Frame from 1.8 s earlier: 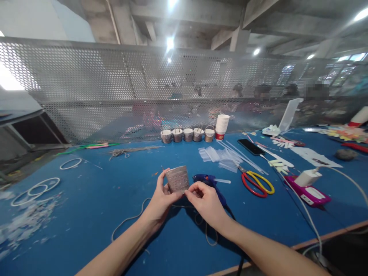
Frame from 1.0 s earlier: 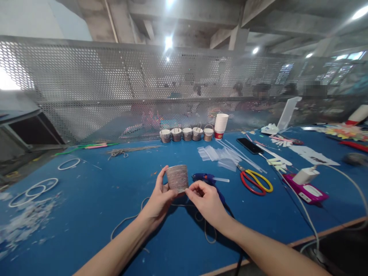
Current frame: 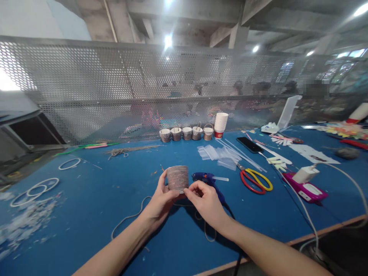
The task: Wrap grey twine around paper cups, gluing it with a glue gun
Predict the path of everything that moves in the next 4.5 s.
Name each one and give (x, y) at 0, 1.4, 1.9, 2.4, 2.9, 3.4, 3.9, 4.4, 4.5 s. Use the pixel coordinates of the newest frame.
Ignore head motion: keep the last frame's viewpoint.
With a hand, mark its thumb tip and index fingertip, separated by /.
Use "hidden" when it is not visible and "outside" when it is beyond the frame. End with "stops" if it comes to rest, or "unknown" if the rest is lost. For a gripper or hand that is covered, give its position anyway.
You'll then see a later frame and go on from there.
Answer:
twine-wrapped paper cup: (178, 179) (178, 179) (168, 175) (170, 171) (176, 167) stops
grey twine strand: (201, 219) (202, 220) (189, 203) stops
left hand: (182, 191)/(172, 168) (182, 192)/(171, 168) (175, 183)/(160, 168) (177, 178)/(160, 165) (181, 171)/(167, 160) (181, 173)/(167, 161) (184, 174)/(168, 161) (182, 174)/(166, 162) (182, 174)/(165, 162)
right hand: (186, 190)/(190, 197) (186, 192)/(190, 198) (218, 143)/(205, 139) (196, 135)/(197, 130) (198, 137)/(198, 133) (198, 138)/(199, 134) (217, 153)/(208, 148) (200, 137)/(200, 133) (197, 136)/(198, 132)

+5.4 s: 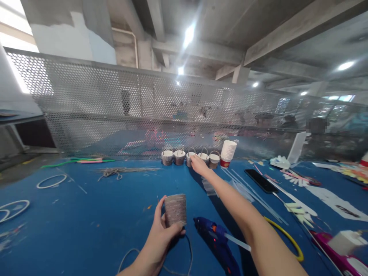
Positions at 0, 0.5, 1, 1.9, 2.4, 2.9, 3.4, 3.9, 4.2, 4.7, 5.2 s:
twine-wrapped paper cup: (176, 210) (176, 209) (176, 209) (175, 208) (176, 205) (173, 207) (172, 225) (174, 225) (176, 226) (178, 229) (181, 230)
blue glue gun: (214, 233) (214, 233) (214, 233) (214, 233) (221, 238) (216, 223) (217, 226) stops
grey twine strand: (190, 257) (190, 257) (190, 257) (190, 257) (190, 257) (190, 257) outside outside outside outside outside
left hand: (185, 220)/(165, 196) (185, 220)/(165, 196) (185, 220)/(166, 195) (185, 219)/(165, 195) (187, 219)/(166, 191) (183, 223)/(162, 194) (181, 244)/(162, 204) (177, 238)/(165, 206) (177, 241)/(165, 206) (183, 240)/(170, 217) (186, 261)/(173, 217)
right hand: (188, 162)/(188, 157) (197, 151)/(197, 148) (193, 161)/(193, 156) (204, 154)/(201, 150) (230, 257)/(219, 227) (218, 240)/(220, 234) (182, 257)/(190, 237) (186, 259)/(188, 265) (188, 256)/(191, 263) (191, 252)/(192, 264) (195, 242)/(196, 250)

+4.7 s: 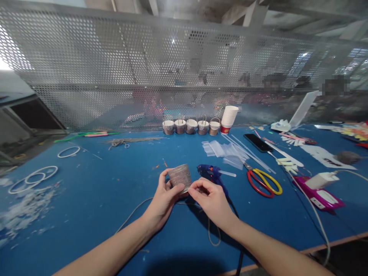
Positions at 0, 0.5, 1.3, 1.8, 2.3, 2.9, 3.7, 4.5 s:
twine-wrapped paper cup: (180, 178) (182, 178) (180, 177) (179, 177) (181, 176) (179, 174) (179, 174) (173, 171)
blue glue gun: (211, 173) (211, 173) (211, 173) (211, 173) (211, 173) (211, 173) (211, 173) (214, 182)
grey twine strand: (208, 222) (206, 215) (206, 215) (207, 216) (207, 218) (188, 197) (205, 215) (205, 215)
left hand: (184, 184)/(173, 171) (187, 195)/(175, 171) (187, 190)/(172, 169) (187, 191)/(172, 168) (185, 189)/(170, 162) (184, 188)/(168, 164) (182, 189)/(170, 164) (180, 182)/(163, 161)
right hand: (190, 190)/(192, 196) (193, 184)/(195, 190) (191, 188)/(195, 193) (189, 190)/(193, 194) (187, 191)/(193, 194) (189, 197)/(189, 203) (231, 196)/(231, 200) (210, 188)/(210, 187)

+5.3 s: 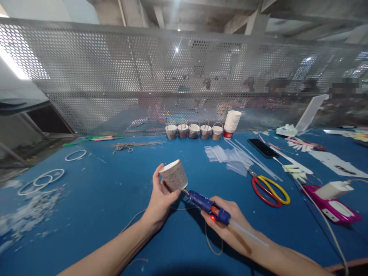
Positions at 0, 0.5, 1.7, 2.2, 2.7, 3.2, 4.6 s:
right hand: (205, 211)/(207, 214) (207, 209)/(209, 215) (208, 206)/(214, 216) (208, 207)/(214, 216) (208, 207)/(213, 216) (207, 208)/(214, 219) unknown

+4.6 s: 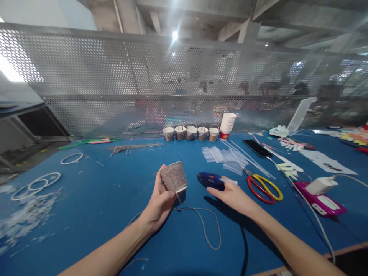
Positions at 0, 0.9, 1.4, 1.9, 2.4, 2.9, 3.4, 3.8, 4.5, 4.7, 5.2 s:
twine-wrapped paper cup: (174, 178) (178, 182) (180, 183) (180, 183) (180, 184) (182, 185) (179, 184) (178, 181) (180, 182) (179, 180) (173, 178)
blue glue gun: hidden (212, 181) (212, 181) (212, 181) (212, 181) (212, 181) (212, 181) (212, 181) (209, 178) (207, 177) (217, 201)
grey twine strand: (200, 213) (201, 228) (202, 224) (203, 224) (203, 224) (204, 226) (189, 205) (190, 221) stops
left hand: (176, 190)/(166, 165) (185, 194)/(167, 167) (185, 196)/(170, 168) (183, 197)/(171, 167) (185, 198)/(173, 168) (184, 202)/(173, 168) (186, 198)/(171, 168) (181, 196)/(170, 166) (181, 196)/(173, 167) (180, 192)/(173, 167) (181, 190)/(164, 165)

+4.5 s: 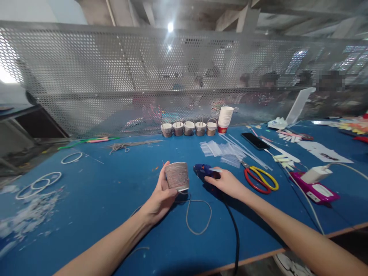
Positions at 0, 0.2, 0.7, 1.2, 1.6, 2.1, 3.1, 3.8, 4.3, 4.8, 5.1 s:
twine-wrapped paper cup: (177, 176) (176, 174) (170, 173) stops
blue glue gun: (206, 172) (205, 171) (213, 193) (207, 198) (205, 203) (207, 200) (211, 198) (212, 198) (208, 204) (213, 197) (213, 196)
left hand: (178, 189)/(170, 162) (177, 186)/(170, 162) (178, 184)/(161, 160) (178, 184)/(160, 161) (178, 184)/(159, 160) (177, 185)/(161, 161) (176, 186)/(166, 162) (175, 187)/(171, 164) (176, 187)/(173, 169) stops
right hand: (205, 179)/(206, 177) (203, 178)/(203, 178) (205, 198)/(212, 206) (201, 202)/(206, 211) (199, 205)/(206, 215) (202, 204)/(208, 214) (204, 202)/(211, 213) (205, 202)/(212, 213) (202, 207)/(210, 219) (206, 201)/(214, 214) (206, 200)/(210, 213)

